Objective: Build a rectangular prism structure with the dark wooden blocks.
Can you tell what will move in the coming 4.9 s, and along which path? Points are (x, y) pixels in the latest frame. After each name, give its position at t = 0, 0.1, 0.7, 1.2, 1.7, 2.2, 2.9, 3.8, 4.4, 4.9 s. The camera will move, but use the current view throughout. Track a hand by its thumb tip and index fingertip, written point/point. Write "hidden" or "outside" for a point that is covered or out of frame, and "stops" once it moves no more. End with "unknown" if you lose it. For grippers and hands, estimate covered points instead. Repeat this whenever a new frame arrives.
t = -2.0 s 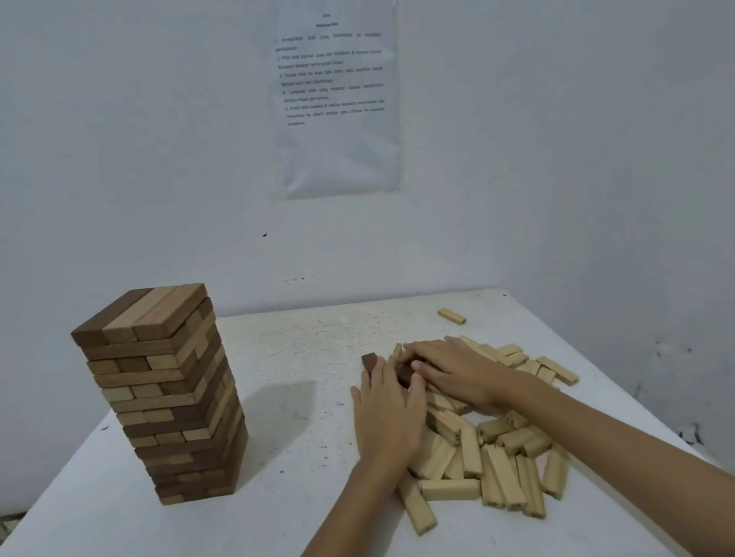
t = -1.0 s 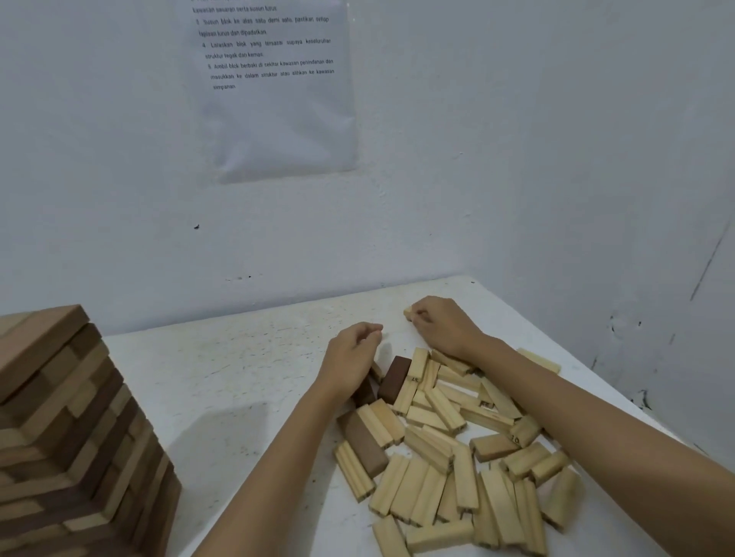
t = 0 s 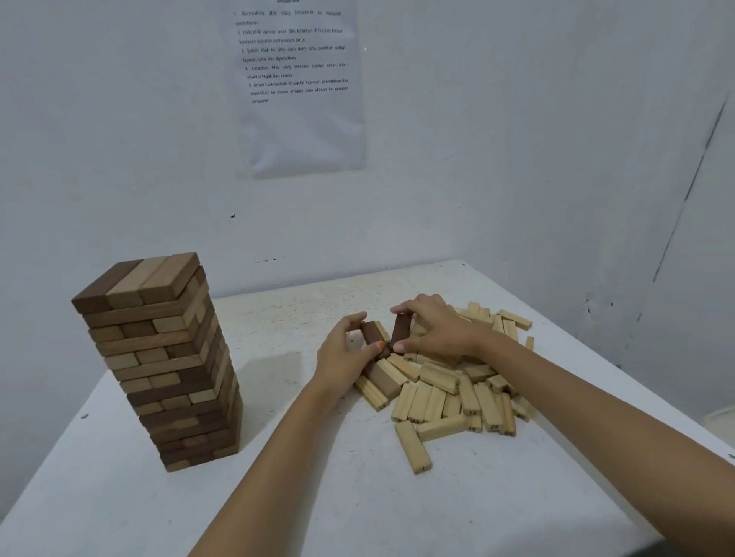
dark brown wooden block: (372, 334) (371, 333) (328, 359) (318, 415) (307, 491) (310, 509) (326, 537) (336, 519) stops
dark brown wooden block: (402, 328) (402, 326) (372, 360) (372, 364) (355, 480) (371, 493) (368, 533) (323, 482) (327, 474) (328, 474)
medium brown wooden block: (384, 380) (384, 380) (374, 389) (364, 398) (345, 509) (345, 508) (354, 520) (333, 490) stops
left hand: (381, 342)/(369, 312) (379, 344)/(367, 307) (324, 352)/(318, 326) (315, 400)/(309, 372) (304, 475)/(299, 431) (295, 485)/(299, 453) (311, 510)/(321, 465) (325, 528)/(284, 446) (324, 525)/(290, 450) (332, 550)/(286, 447)
right hand: (391, 346)/(390, 308) (392, 346)/(387, 305) (354, 365)/(383, 371) (333, 363)/(343, 356) (324, 464)/(324, 452) (370, 444)/(371, 425) outside/(357, 446) (355, 526)/(364, 428) (358, 521)/(367, 436) (358, 529)/(365, 430)

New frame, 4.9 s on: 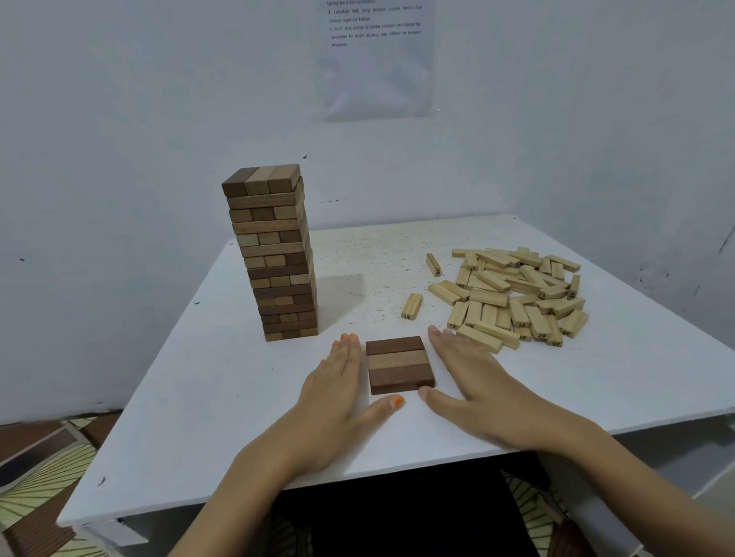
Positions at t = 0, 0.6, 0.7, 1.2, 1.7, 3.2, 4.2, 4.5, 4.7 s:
dark brown wooden block: (401, 378) (401, 377) (400, 378) (401, 369) (348, 225) (263, 174) (271, 178) stops
dark brown wooden block: (395, 346) (395, 344) (394, 345) (391, 335) (333, 185) (271, 157) stops
medium brown wooden block: (397, 359) (398, 358) (398, 360) (397, 350) (340, 202) (267, 164) stops
left hand: (399, 392)/(361, 327) (392, 397)/(378, 316) (388, 392)/(378, 318) (388, 389)/(377, 319) (328, 250)/(302, 164) (237, 171)/(240, 133) (232, 169)/(248, 152) (231, 167)/(251, 148) (230, 165)/(246, 139)
right hand: (417, 386)/(424, 324) (422, 393)/(406, 315) (420, 390)/(406, 319) (426, 383)/(411, 318) (374, 232)/(365, 162) (273, 172)/(291, 128) (283, 168)/(304, 138) stops

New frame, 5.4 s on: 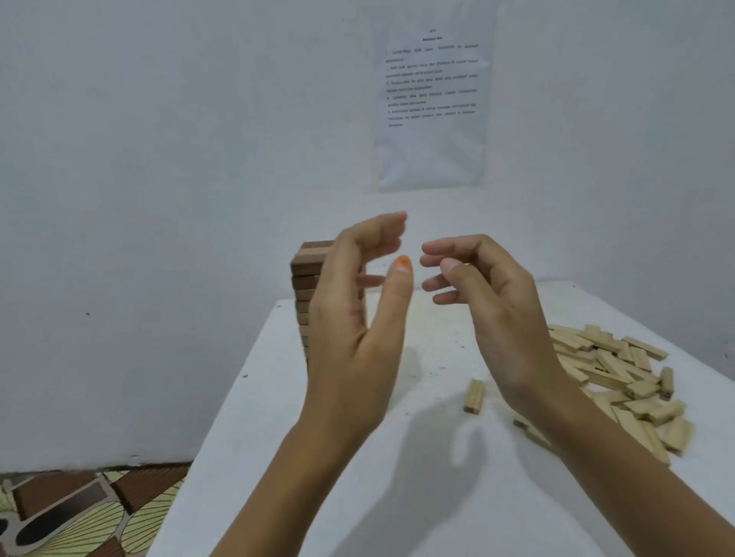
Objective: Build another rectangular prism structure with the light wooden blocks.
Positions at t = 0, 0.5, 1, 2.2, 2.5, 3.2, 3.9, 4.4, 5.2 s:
light wooden block: hidden hidden hidden (562, 433) (551, 412) (454, 487) (459, 492) (468, 497) (461, 471)
light wooden block: hidden hidden hidden (618, 412) (606, 399) (483, 475) (492, 496) (486, 497) (477, 476)
light wooden block: hidden hidden hidden hidden hidden (513, 472) (512, 476) (502, 494) (493, 469)
left hand: (401, 261)/(409, 218) (540, 395)/(514, 344) (578, 428)/(546, 380) (597, 436)/(597, 409) (569, 409)/(563, 384) (455, 463)/(451, 443) (467, 503)/(456, 440) (490, 532)/(472, 485) (482, 510)/(485, 513)
right hand: (442, 258)/(422, 250) (597, 391)/(579, 381) (610, 424)/(582, 396) (606, 411)/(622, 398) (599, 404)/(609, 394) (475, 462)/(482, 449) (512, 458)/(508, 454) (515, 531)/(500, 490) (493, 513)/(489, 506)

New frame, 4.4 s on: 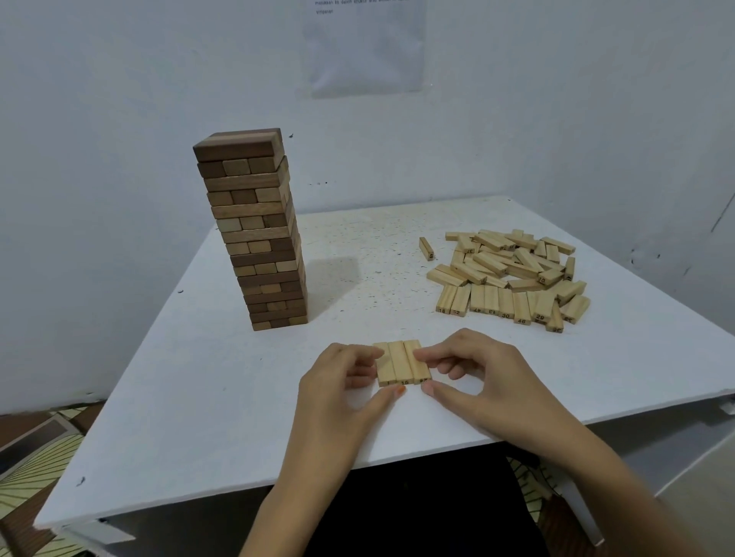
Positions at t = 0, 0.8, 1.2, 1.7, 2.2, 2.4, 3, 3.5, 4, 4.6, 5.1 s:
light wooden block: (385, 363) (381, 345) (366, 314) (356, 294) (356, 291) (355, 291) (355, 298) stops
light wooden block: (401, 362) (396, 348) (380, 318) (368, 295) stops
light wooden block: (417, 361) (412, 344) (394, 314) (379, 290) (379, 288) (379, 288) (382, 294) stops
light wooden block: hidden hidden hidden hidden hidden hidden hidden hidden hidden (466, 280) (449, 293)
light wooden block: hidden hidden hidden hidden hidden hidden hidden hidden hidden (513, 282) (487, 288)
left hand: (401, 386)/(387, 352) (397, 372)/(400, 375) (379, 336)/(381, 343) (368, 306)/(369, 311) (367, 302)/(370, 309) (366, 302)/(369, 310) (371, 299)/(368, 300) (437, 283)/(444, 281) (505, 306)/(496, 275) (482, 276)/(489, 245) (449, 259)/(467, 251)
right hand: (422, 384)/(412, 354) (406, 373)/(404, 370) (388, 338)/(386, 336) (375, 308)/(373, 312) (375, 305)/(372, 309) (375, 305)/(373, 308) (386, 283)/(388, 297) (451, 263)/(455, 278) (495, 307)/(499, 274) (505, 285)/(509, 264) (478, 284)/(486, 278)

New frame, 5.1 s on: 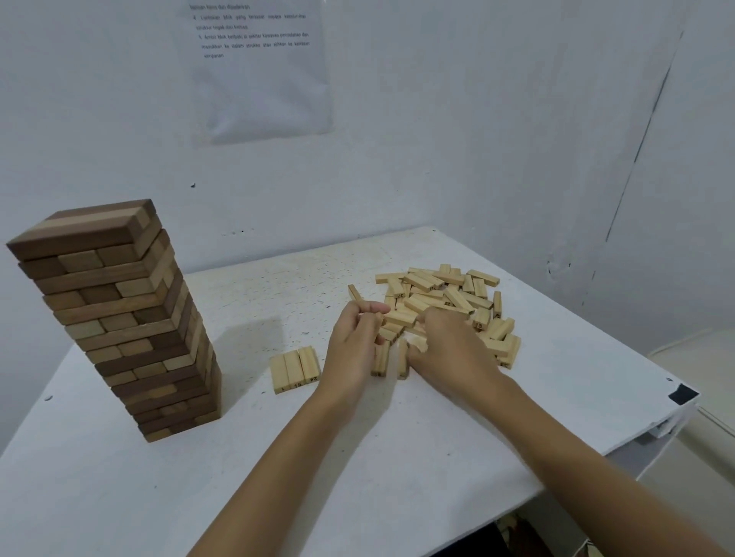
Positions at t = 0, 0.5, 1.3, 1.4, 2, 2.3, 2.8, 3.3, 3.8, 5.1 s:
light wooden block: (380, 357) (335, 417) (323, 460) (322, 459) (332, 457) (339, 468) (346, 473) (352, 464) (350, 468) (297, 371)
light wooden block: hidden (368, 389) (343, 447) (343, 447) (345, 445) (342, 451) (341, 453) (347, 445) (345, 451) (293, 361)
light wooden block: (418, 349) (388, 366) (372, 400) (384, 428) (357, 432) (346, 436) (337, 437) (344, 427) (341, 436) (291, 351)
left hand: (375, 319)/(393, 307) (343, 388)/(342, 372) (305, 429)/(307, 415) (292, 432)/(306, 408) (317, 456)/(326, 409) (335, 463)/(317, 412) (336, 481)/(298, 406) unknown
right hand: (411, 337)/(419, 327) (349, 369)/(350, 361) (345, 398)/(337, 376) (374, 395)/(347, 374) (355, 428)/(346, 397) (337, 480)/(324, 403) (361, 472)/(369, 388) (370, 451)/(387, 428) (361, 471)/(369, 393) (308, 379)/(299, 334)

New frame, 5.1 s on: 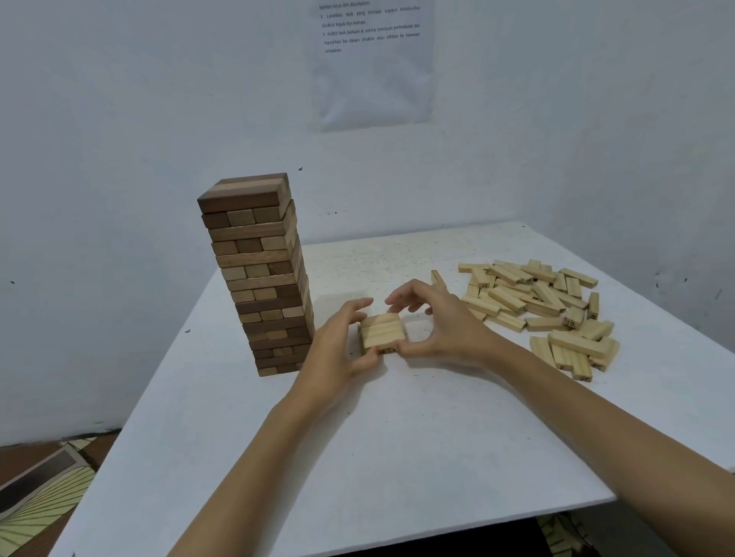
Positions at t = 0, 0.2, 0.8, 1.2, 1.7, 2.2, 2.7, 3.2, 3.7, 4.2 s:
left hand: (377, 348)/(373, 300) (373, 345)/(369, 298) (372, 344)/(367, 302) (373, 344)/(371, 309) (375, 349)/(363, 305) (370, 345)/(379, 317) (372, 343)/(367, 312) (371, 340)/(370, 314) (408, 324)/(410, 293) (465, 325)/(464, 316)
right hand: (393, 348)/(388, 305) (388, 347)/(385, 307) (390, 348)/(382, 309) (390, 347)/(379, 307) (403, 350)/(398, 312) (401, 346)/(392, 330) (391, 345)/(394, 332) (393, 345)/(392, 326) (438, 294)/(420, 291) (477, 331)/(478, 320)

